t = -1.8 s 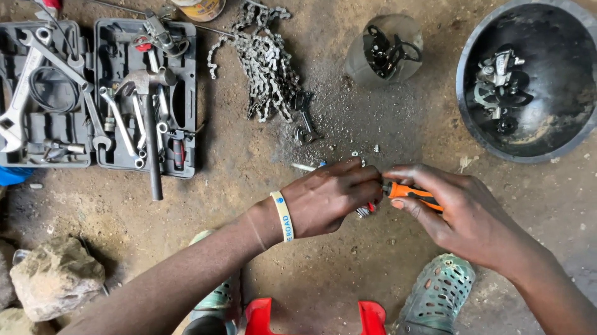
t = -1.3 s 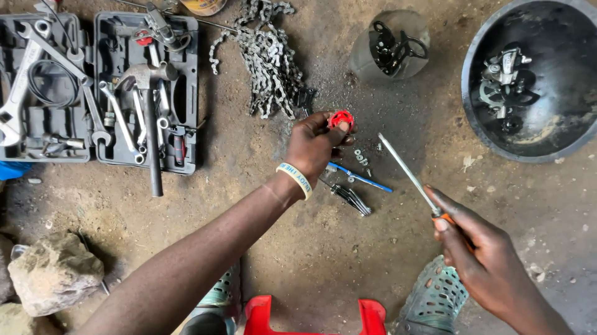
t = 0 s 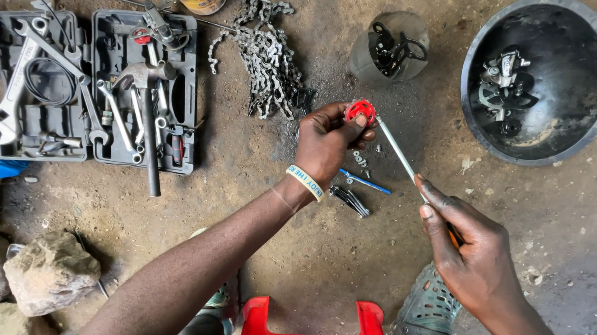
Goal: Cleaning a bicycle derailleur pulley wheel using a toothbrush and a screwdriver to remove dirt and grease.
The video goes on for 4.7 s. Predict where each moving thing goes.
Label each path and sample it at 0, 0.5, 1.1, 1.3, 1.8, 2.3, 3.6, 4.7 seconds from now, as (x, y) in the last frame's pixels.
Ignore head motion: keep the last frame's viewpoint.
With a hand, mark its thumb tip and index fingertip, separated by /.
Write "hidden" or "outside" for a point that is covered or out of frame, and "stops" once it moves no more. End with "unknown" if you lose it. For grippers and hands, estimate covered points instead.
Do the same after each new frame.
red pulley wheel: (361, 114) (366, 124) (360, 135) (369, 139) (374, 124) (374, 116) (378, 131) (368, 125)
orange-handled screwdriver: (424, 193) (429, 187) (431, 187) (430, 186) (440, 191) (438, 186) (442, 180) (444, 187)
left hand: (365, 117)/(368, 116) (369, 127)/(376, 125) (367, 138)/(373, 136) (379, 144)/(384, 142) (380, 130)/(372, 123) (377, 117)/(378, 115) (386, 131)/(391, 130) (373, 126)/(377, 126)
right hand: (425, 214)/(420, 180) (432, 214)/(424, 179) (438, 220)/(428, 181) (438, 214)/(426, 180) (446, 219)/(441, 185) (446, 217)/(439, 184) (455, 209)/(441, 175) (457, 216)/(444, 183)

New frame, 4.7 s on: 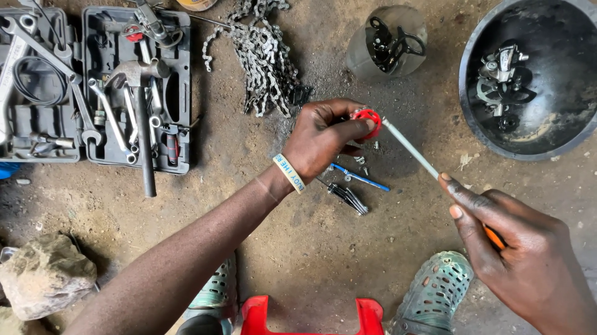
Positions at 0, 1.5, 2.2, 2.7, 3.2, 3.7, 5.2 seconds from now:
red pulley wheel: (367, 123) (362, 120) (366, 129) (368, 136) (361, 123) (360, 127) (357, 135)
left hand: (372, 123)/(376, 123) (371, 119)/(373, 119) (375, 130)/(378, 128) (379, 139)/(382, 135) (370, 137)/(370, 118) (372, 136)/(373, 129) (367, 144)/(370, 134)

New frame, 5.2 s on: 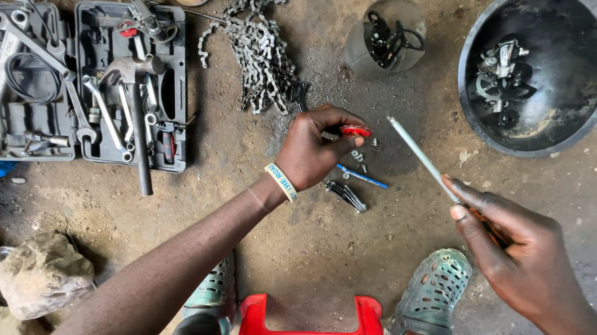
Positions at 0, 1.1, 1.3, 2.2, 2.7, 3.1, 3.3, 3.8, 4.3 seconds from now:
red pulley wheel: (355, 131) (359, 114) (364, 112) (359, 116) (369, 124) (367, 132) (363, 126) (365, 123) (312, 145)
orange-handled screwdriver: (450, 191) (445, 181) (425, 183) (429, 174) (439, 167) (435, 184) (424, 195) (423, 189) (346, 150)
left hand: (366, 141)/(369, 131) (343, 101)/(360, 111) (361, 106)/(371, 110) (358, 114)/(367, 113) (363, 125)/(375, 117) (373, 135)/(365, 117) (371, 130)/(355, 119) (325, 104)/(353, 113) (309, 142)/(309, 132)
right hand: (456, 220)/(449, 180) (451, 212)/(446, 175) (439, 212)/(428, 178) (423, 186)/(423, 173) (438, 187)/(438, 160) (436, 203)/(435, 164) (432, 214)/(421, 176) (426, 208)/(420, 171) (352, 164)/(353, 155)

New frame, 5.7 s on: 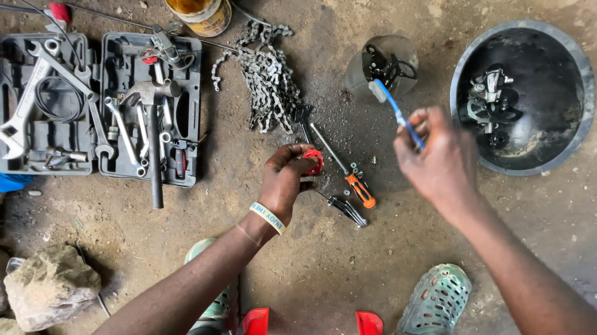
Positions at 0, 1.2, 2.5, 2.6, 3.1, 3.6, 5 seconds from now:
red pulley wheel: (312, 162) (334, 144) (360, 160) (360, 159) (355, 151) (366, 158) (367, 158)
blue toothbrush: (399, 115) (394, 75) (396, 166) (402, 161) (425, 162) (397, 161) (412, 166)
left hand: (315, 160)/(313, 150) (340, 150)/(334, 138) (369, 165)/(366, 159) (368, 162)/(364, 155) (361, 156)/(354, 146) (375, 161)/(365, 152) (377, 160)/(368, 152)
right hand: (404, 137)/(415, 130) (398, 73)/(389, 71) (398, 170)/(403, 167) (404, 165)/(410, 164) (433, 171)/(438, 170) (401, 166)/(406, 165) (416, 170)/(420, 169)

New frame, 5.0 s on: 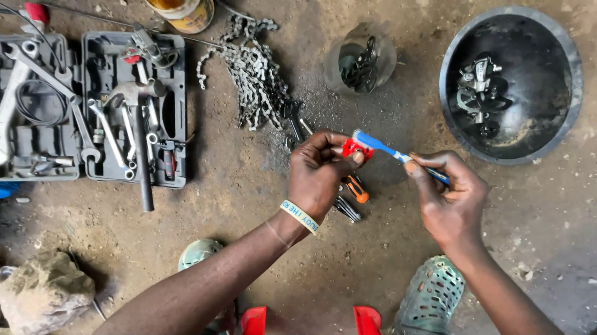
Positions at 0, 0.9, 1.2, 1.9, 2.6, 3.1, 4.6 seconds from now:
red pulley wheel: (357, 151) (356, 151) (367, 160) (356, 148) (349, 144) (357, 149) (341, 131)
blue toothbrush: (401, 157) (397, 153) (393, 155) (395, 157) (392, 148) (393, 153) (407, 152)
left hand: (367, 153)/(358, 144) (363, 158)/(360, 145) (374, 164)/(367, 162) (361, 156)/(352, 146) (355, 149)/(348, 125) (362, 154)/(353, 135) (347, 138)/(338, 120)

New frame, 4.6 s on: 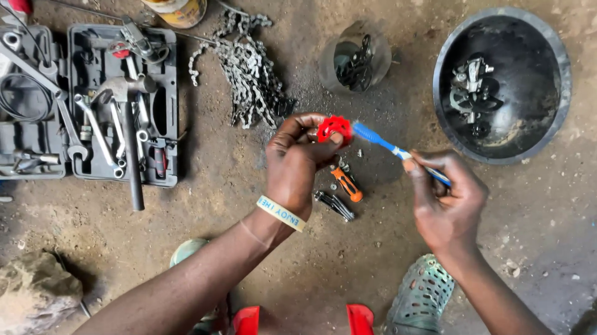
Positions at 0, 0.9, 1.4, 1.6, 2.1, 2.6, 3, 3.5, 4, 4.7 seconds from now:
red pulley wheel: (335, 131) (352, 147) (356, 149) (353, 149) (345, 146) (332, 141) (348, 142) (341, 147) (341, 147) (329, 133)
blue toothbrush: (400, 153) (404, 156) (403, 157) (419, 150) (399, 82) (340, 55) (339, 57) (418, 83) (400, 151) (406, 168)
left hand: (340, 138)/(332, 120) (345, 150)/(351, 135) (348, 155)/(353, 138) (348, 151)/(351, 135) (337, 145)/(334, 133) (343, 161)/(335, 132) (350, 140)/(370, 131) (348, 151)/(347, 140) (354, 152)/(355, 143) (338, 137)/(339, 130)
right hand: (409, 161)/(410, 159) (426, 154)/(428, 157) (427, 154)/(431, 161) (438, 152)/(446, 159) (415, 91)/(416, 84) (367, 60)/(369, 73) (364, 48)/(359, 67) (433, 112)/(435, 95) (414, 160)/(413, 154) (414, 184)/(417, 179)

